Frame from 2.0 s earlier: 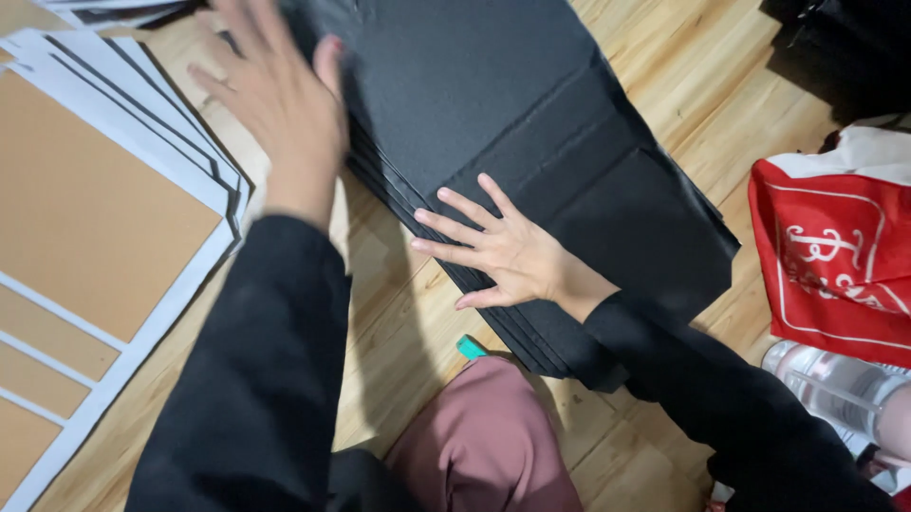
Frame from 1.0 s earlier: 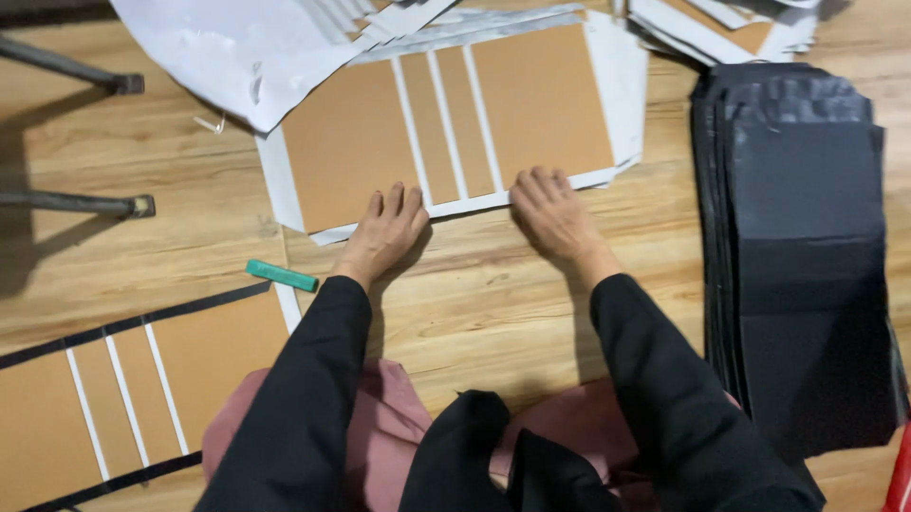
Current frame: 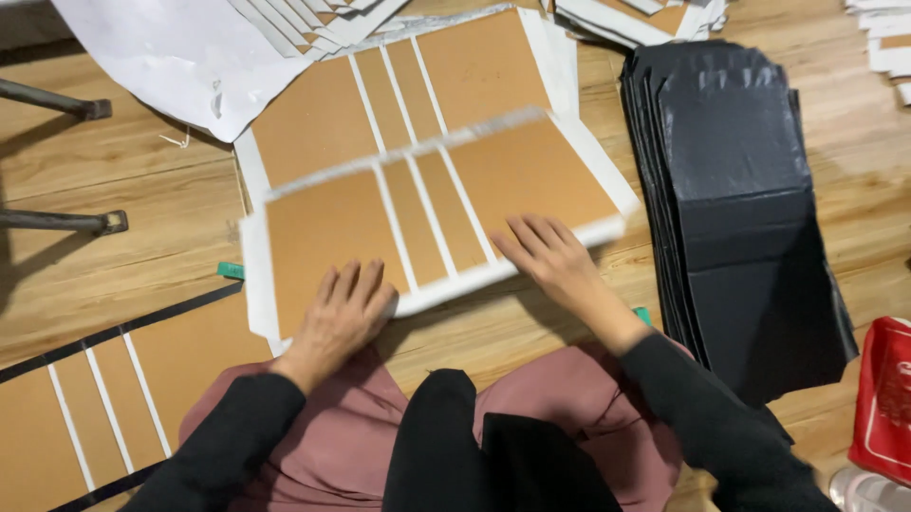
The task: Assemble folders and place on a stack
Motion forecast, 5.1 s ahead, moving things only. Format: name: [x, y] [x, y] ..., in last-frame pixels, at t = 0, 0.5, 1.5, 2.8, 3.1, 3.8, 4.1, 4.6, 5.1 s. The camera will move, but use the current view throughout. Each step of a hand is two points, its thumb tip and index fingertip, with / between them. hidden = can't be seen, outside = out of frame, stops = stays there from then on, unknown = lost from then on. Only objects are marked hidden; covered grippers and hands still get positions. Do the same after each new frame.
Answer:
black and tan folder cover: [434, 216] [477, 299] [433, 222] [443, 218] [437, 211] [429, 200] [434, 203] [429, 200] [426, 208]
left hand: [385, 305]/[385, 284] [366, 393]/[409, 348] [440, 296]/[453, 262] [374, 328]/[388, 285] [370, 320]/[385, 278] [427, 304]/[427, 297] [397, 287]/[401, 297] [334, 294]/[340, 313] [327, 310]/[326, 320]
right hand: [511, 251]/[496, 238] [599, 312]/[552, 295] [483, 166]/[454, 124] [380, 320]/[378, 271] [494, 256]/[505, 210] [464, 306]/[448, 270] [467, 307]/[448, 274] [467, 305]/[448, 272] [484, 283]/[498, 245]

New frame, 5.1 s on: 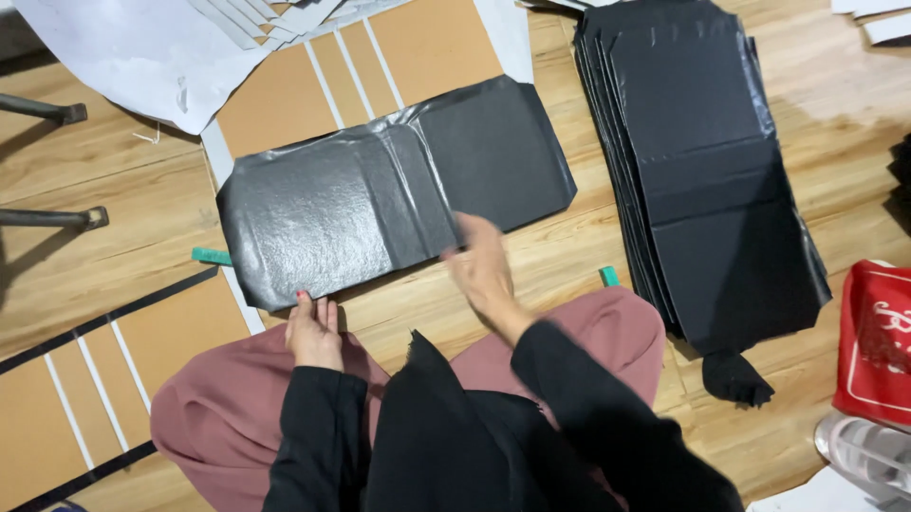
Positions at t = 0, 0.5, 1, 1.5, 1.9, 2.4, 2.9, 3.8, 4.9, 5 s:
black and tan folder cover: [399, 192] [400, 207] [741, 119] [696, 164] [701, 156] [718, 156] stops
black and tan folder cover: [356, 71] [356, 71] [356, 71] [356, 71] [356, 71] [362, 83] [412, 262] [406, 185] [405, 168] [403, 166]
left hand: [302, 292]/[302, 302] [289, 300]/[288, 307] [576, 3]/[545, 32] [626, 57]/[612, 53] [473, 117]/[443, 66] [366, 152]/[364, 150] [373, 319]/[386, 300] [341, 181]/[335, 136] [355, 234]/[346, 200] [354, 235]/[346, 199]
right hand: [446, 255]/[458, 218] [554, 224]/[555, 236] [758, 318]/[771, 311] [697, 322]/[702, 326] [718, 331]/[712, 333] [465, 184]/[465, 146] [490, 279]/[469, 269] [474, 142]/[457, 98] [528, 154]/[557, 125] [531, 151]/[556, 123]

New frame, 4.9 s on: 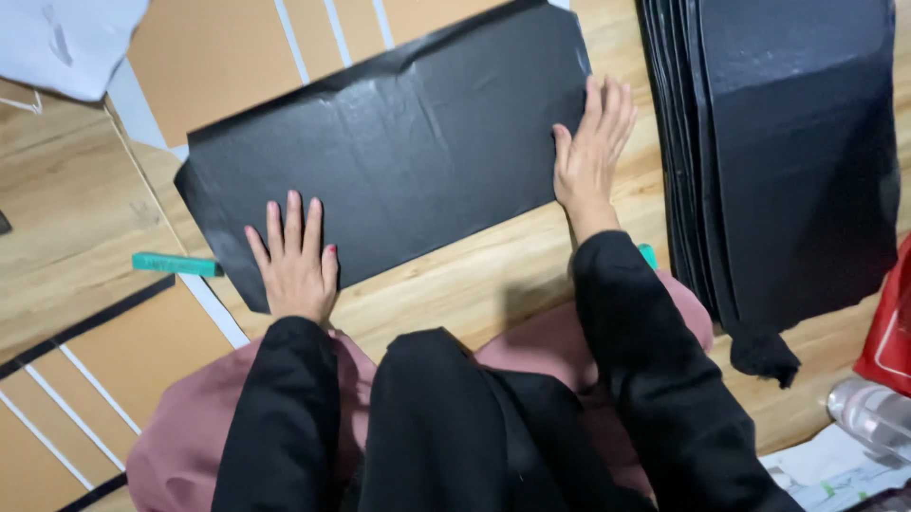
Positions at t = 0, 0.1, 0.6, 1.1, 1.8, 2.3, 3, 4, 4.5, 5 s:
black and tan folder cover: [391, 156] [390, 153] [401, 150] [388, 149] [369, 180] [861, 118] [762, 116] [811, 119] stops
black and tan folder cover: [335, 36] [335, 36] [335, 36] [335, 36] [335, 36] [335, 36] [335, 36] [372, 142] [452, 320] [389, 150]
left hand: [335, 245]/[319, 201] [334, 246]/[318, 202] [371, 283]/[357, 289] [350, 254]/[361, 262] [299, 298]/[297, 310] outside/[723, 4] [473, 59]/outside [314, 224]/[324, 197] [362, 399]/[392, 382] [292, 158]/[268, 120]
right hand: [553, 125]/[593, 80] [557, 123]/[592, 79] [412, 284]/[398, 229] [415, 288]/[402, 239] [566, 216]/[569, 225] [816, 339]/[813, 335] [754, 329]/[763, 380] [468, 178]/[445, 159] [582, 337]/[558, 322] [482, 57]/[461, 21]

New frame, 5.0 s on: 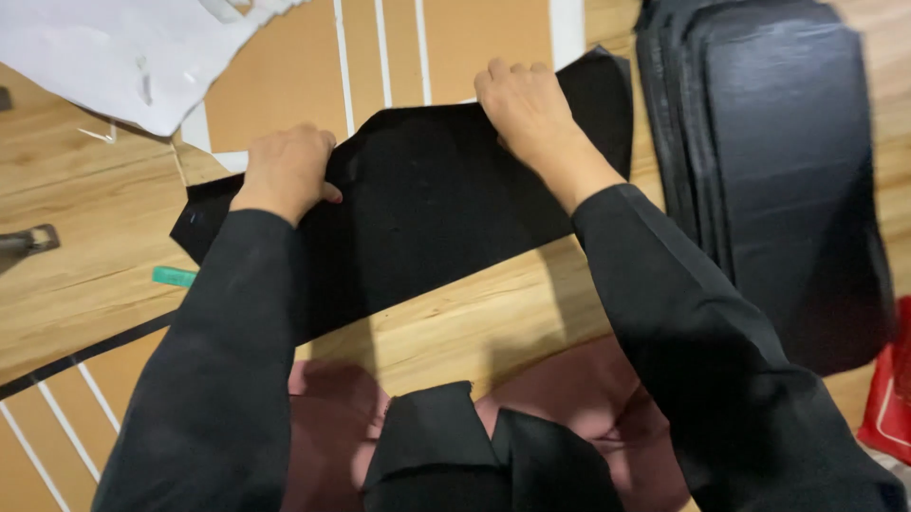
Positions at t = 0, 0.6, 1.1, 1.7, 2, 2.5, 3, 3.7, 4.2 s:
black and tan folder cover: [420, 199] [409, 192] [424, 194] [419, 192] [417, 202] [410, 205] [402, 235] outside [770, 198]
left hand: [335, 201]/[318, 167] [435, 261]/[424, 210] [362, 277]/[344, 231] [352, 272]/[319, 236] [387, 319]/[387, 311] [372, 282]/[388, 291] [332, 328]/[331, 345] [834, 85]/[787, 107] [599, 115]/[591, 68]
right hand: [512, 125]/[497, 96] [445, 158]/[421, 110] [512, 195]/[535, 153] [555, 182]/[590, 148] [399, 336]/[391, 292] [457, 297]/[443, 263] [534, 259]/[536, 261] [839, 382]/[845, 372] [753, 380]/[739, 407]

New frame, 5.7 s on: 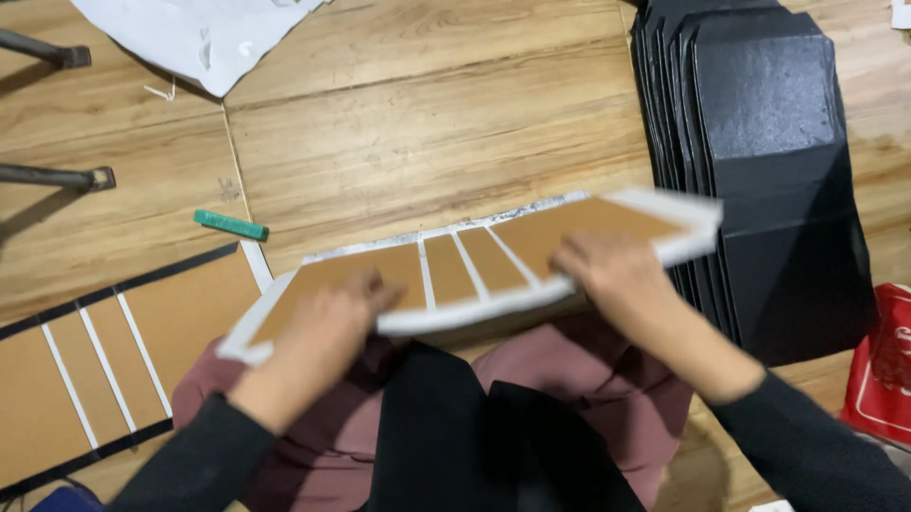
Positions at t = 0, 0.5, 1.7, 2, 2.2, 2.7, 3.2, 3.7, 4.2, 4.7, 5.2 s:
black and tan folder cover: [470, 266] [423, 155] [427, 144] [428, 146] [425, 146] [422, 148] [434, 155] [419, 160] [418, 165] [804, 125] [831, 209]
left hand: [360, 321]/[398, 293] [348, 148]/[333, 89] [433, 205]/[433, 166] [433, 208]/[431, 168] [420, 217]/[418, 175] [383, 257]/[372, 199] [346, 259]/[346, 261] [319, 254]/[323, 255] [320, 270]/[319, 277] [541, 61]/[530, 50] [743, 205]/[735, 206]
right hand: [571, 268]/[559, 263] [484, 71]/[482, 75] [570, 132]/[604, 107] [534, 135]/[564, 104] [401, 172]/[417, 136] [564, 149]/[585, 118] [496, 194]/[514, 154] [512, 231]/[501, 235] [525, 197]/[529, 206] [800, 265]/[802, 287] [769, 324]/[765, 322]

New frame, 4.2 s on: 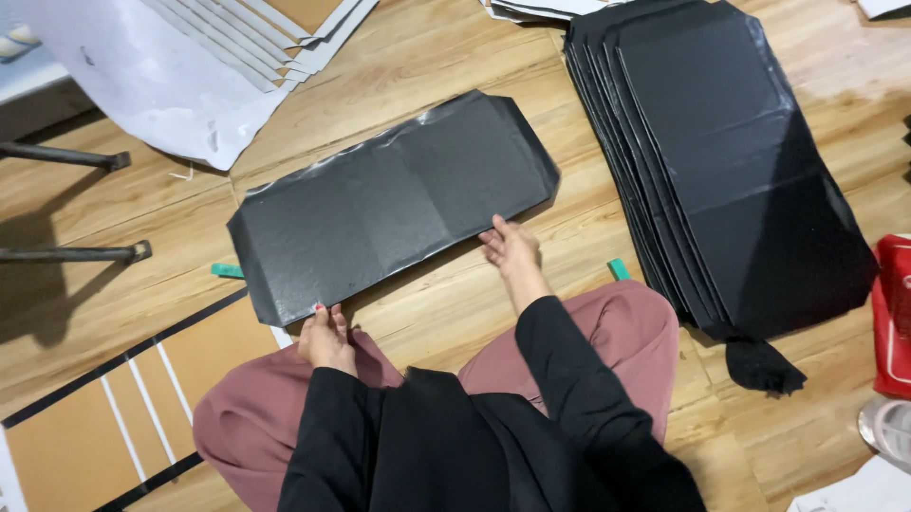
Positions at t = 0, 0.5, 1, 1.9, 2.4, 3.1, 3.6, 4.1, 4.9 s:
black and tan folder cover: [396, 203] [715, 104] [786, 178] [748, 160] [737, 156] [743, 152] [740, 135] [708, 155] [713, 144]
left hand: [323, 309]/[322, 315] [468, 98]/[459, 91] [696, 188]/[692, 191] [664, 153]/[652, 160] [671, 155]/[660, 158] [654, 112]/[645, 115] [652, 146]/[620, 124] [659, 155]/[625, 134] [625, 182]/[583, 153]
right hand: [496, 216]/[502, 224] [756, 235]/[763, 256] [756, 301]/[752, 300] [719, 269]/[682, 269] [750, 147]/[799, 127] [677, 203]/[681, 147] [697, 195]/[692, 137] [737, 119]/[765, 108] [640, 199]/[662, 159]

